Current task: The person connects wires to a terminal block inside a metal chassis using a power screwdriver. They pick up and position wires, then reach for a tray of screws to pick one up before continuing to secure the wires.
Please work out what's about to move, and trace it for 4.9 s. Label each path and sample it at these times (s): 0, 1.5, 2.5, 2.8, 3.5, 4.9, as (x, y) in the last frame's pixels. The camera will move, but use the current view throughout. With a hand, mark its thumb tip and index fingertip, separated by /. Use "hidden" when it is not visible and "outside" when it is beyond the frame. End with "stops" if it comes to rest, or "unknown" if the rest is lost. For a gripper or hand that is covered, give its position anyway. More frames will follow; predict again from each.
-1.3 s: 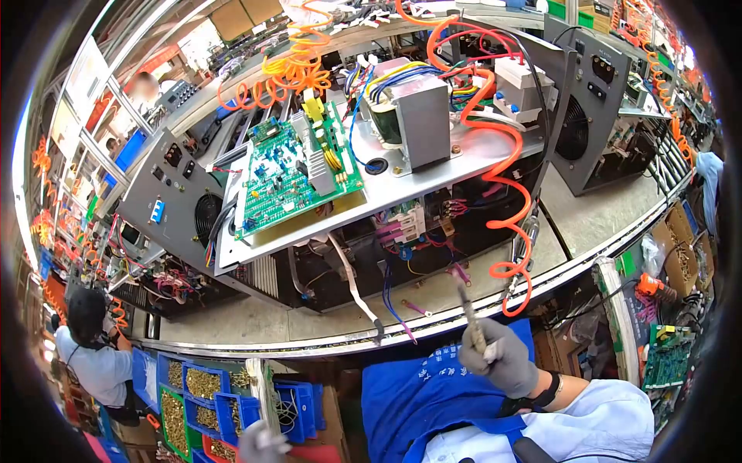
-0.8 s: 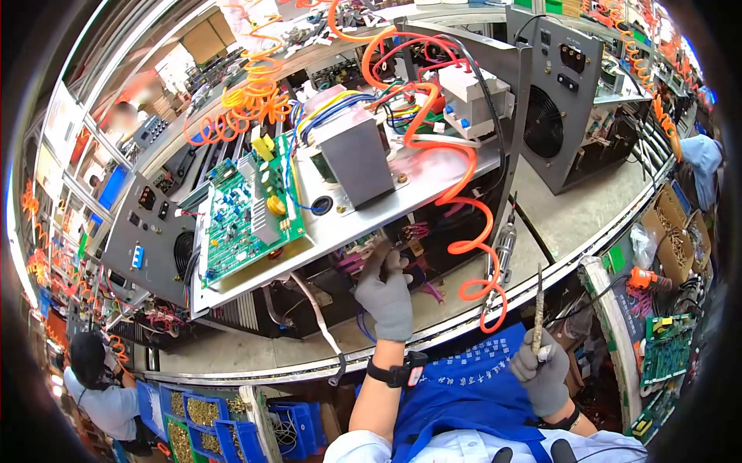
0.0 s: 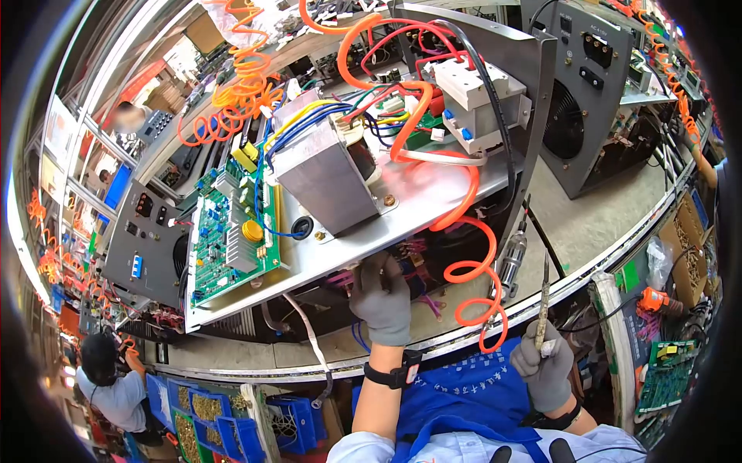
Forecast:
taped hand screwdriver: (543, 315) (436, 306) (441, 301) (445, 304) (439, 296) (449, 300)
right hand: (564, 330)/(530, 338) (458, 348)/(453, 311) (461, 325)/(451, 293) (464, 330)/(453, 298) (456, 325)/(448, 294) (468, 317)/(458, 291)

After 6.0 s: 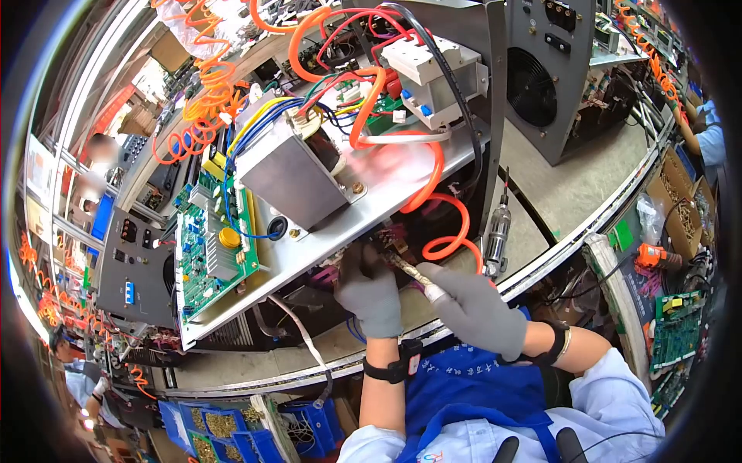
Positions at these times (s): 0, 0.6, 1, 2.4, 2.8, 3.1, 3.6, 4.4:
taped hand screwdriver: (415, 275) (416, 309) (411, 291) (391, 410) (414, 410) (477, 371) hidden hidden
silver pneumatic screwdriver with orange hose: (499, 235) (499, 235) (499, 235) (499, 235) (499, 235) (499, 235) (498, 240) (535, 328)
left hand: (367, 250)/(359, 242) (385, 272)/(396, 268) (375, 261)/(385, 256) (348, 392)/(362, 385) (193, 462)/(195, 462) (208, 457)/(214, 461) (328, 412)/(319, 407) (389, 303)/(381, 308)
right hand: (434, 294)/(425, 265) (429, 331)/(412, 322) (425, 307)/(411, 298) (408, 407)/(408, 402) (400, 400)/(399, 390) (469, 369)/(458, 352) (478, 247)/(507, 202) (534, 354)/(525, 337)

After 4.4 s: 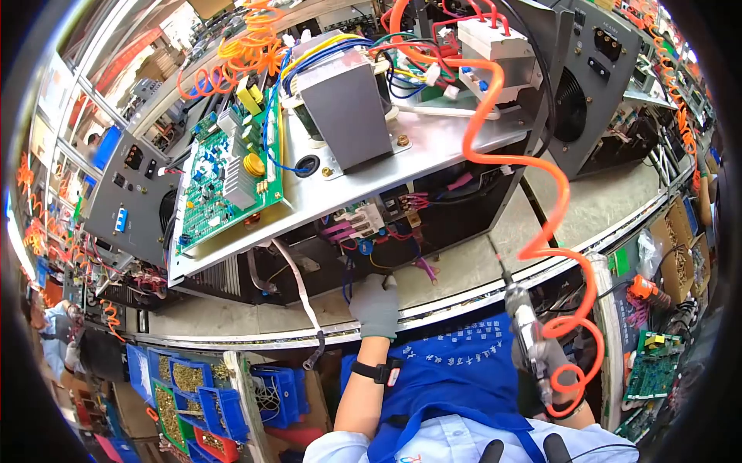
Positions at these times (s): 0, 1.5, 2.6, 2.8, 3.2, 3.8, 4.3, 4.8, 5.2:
silver pneumatic screwdriver with orange hose: (527, 330) (483, 373) (516, 352) (508, 351) (471, 325) (464, 318) (453, 325) stops
left hand: (390, 277)/(381, 281) (396, 306)/(406, 313) (418, 281)/(410, 274) (386, 278)/(384, 269) (368, 235)/(368, 217) (366, 231)/(369, 215) stops
right hand: (527, 352)/(519, 335) (492, 407)/(465, 371) (532, 392)/(502, 352) (522, 391)/(492, 347) (484, 372)/(457, 324) (471, 351)/(451, 319) (450, 348)/(437, 321) (442, 350)/(430, 332) (445, 349)/(438, 336)

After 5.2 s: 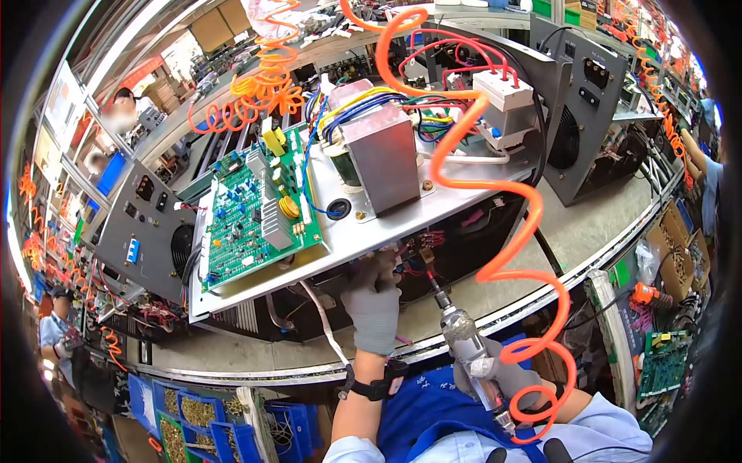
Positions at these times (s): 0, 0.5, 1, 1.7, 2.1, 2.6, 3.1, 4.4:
silver pneumatic screwdriver with orange hose: (470, 350) (470, 355) (477, 353) (471, 348) (472, 350) (497, 381) (502, 382) (508, 381)
left hand: (385, 266)/(388, 255) (438, 286)/(459, 282) (446, 276)/(464, 275) (388, 252)/(396, 250) (389, 252)/(395, 250) (406, 317)/(407, 312) (409, 318)/(412, 311) (428, 310)/(435, 313)
right hand: (470, 370)/(459, 360) (479, 372)/(456, 368) (468, 394)/(466, 353) (467, 374)/(458, 346) (467, 375)/(455, 347) (501, 399)/(482, 378) (510, 405)/(487, 379) (516, 406)/(492, 380)

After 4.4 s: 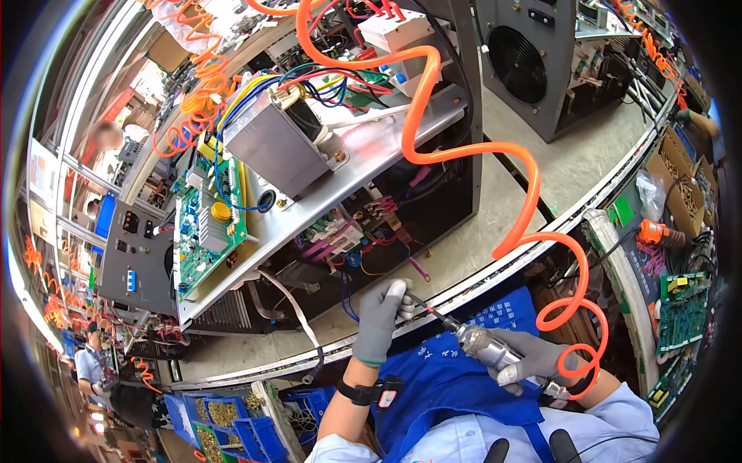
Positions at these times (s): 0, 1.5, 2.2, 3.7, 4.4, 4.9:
silver pneumatic screwdriver with orange hose: (490, 352) (493, 355) (497, 354) (476, 337) (458, 322) (470, 301)
wire with purple-sleeved terminal: (419, 269) (419, 269) (419, 264) hidden (371, 230) (371, 231)
left hand: (397, 281)/(409, 282) (402, 285)/(403, 275) (420, 283)/(423, 274) (421, 236)/(416, 234) (372, 235)/(368, 225) (372, 240)/(367, 240)
right hand: (498, 382)/(476, 350) (495, 385)/(475, 347) (494, 375)/(480, 351) (467, 359)/(463, 350) (446, 331)/(446, 325) (490, 284)/(454, 301)

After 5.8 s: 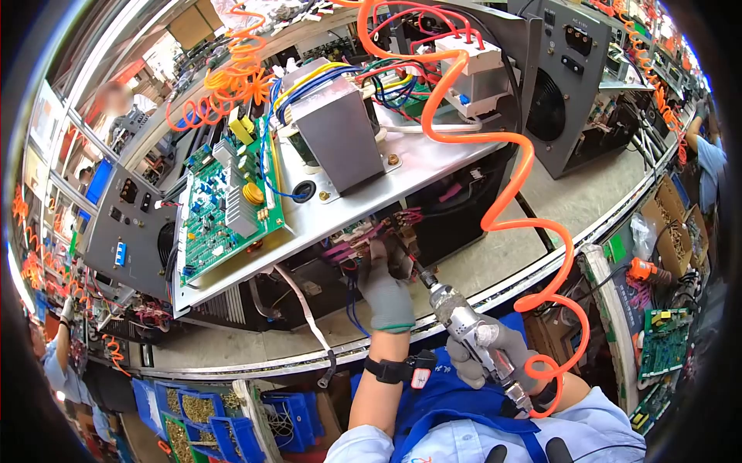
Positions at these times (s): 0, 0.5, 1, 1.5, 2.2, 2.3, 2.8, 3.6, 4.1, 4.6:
silver pneumatic screwdriver with orange hose: (466, 330) (466, 328) (460, 331) (461, 334) (501, 344) (527, 330) (501, 241) stops
left hand: (374, 243)/(382, 239) (380, 239)/(395, 239) (382, 242)/(397, 239) (384, 243)/(397, 239) (355, 246)/(372, 252) (347, 248)/(367, 254) (389, 257)/(380, 259) (376, 266)/(373, 259) (423, 241)/(410, 235) (371, 256)/(367, 250)
right hand: (482, 331)/(454, 336) (484, 334)/(452, 338) (469, 343)/(442, 335) (458, 349)/(439, 326) (498, 364)/(484, 325) (515, 345)/(510, 316) (496, 259)/(497, 239) (489, 156)/(487, 143) (492, 158)/(484, 147) (493, 160)/(488, 148)

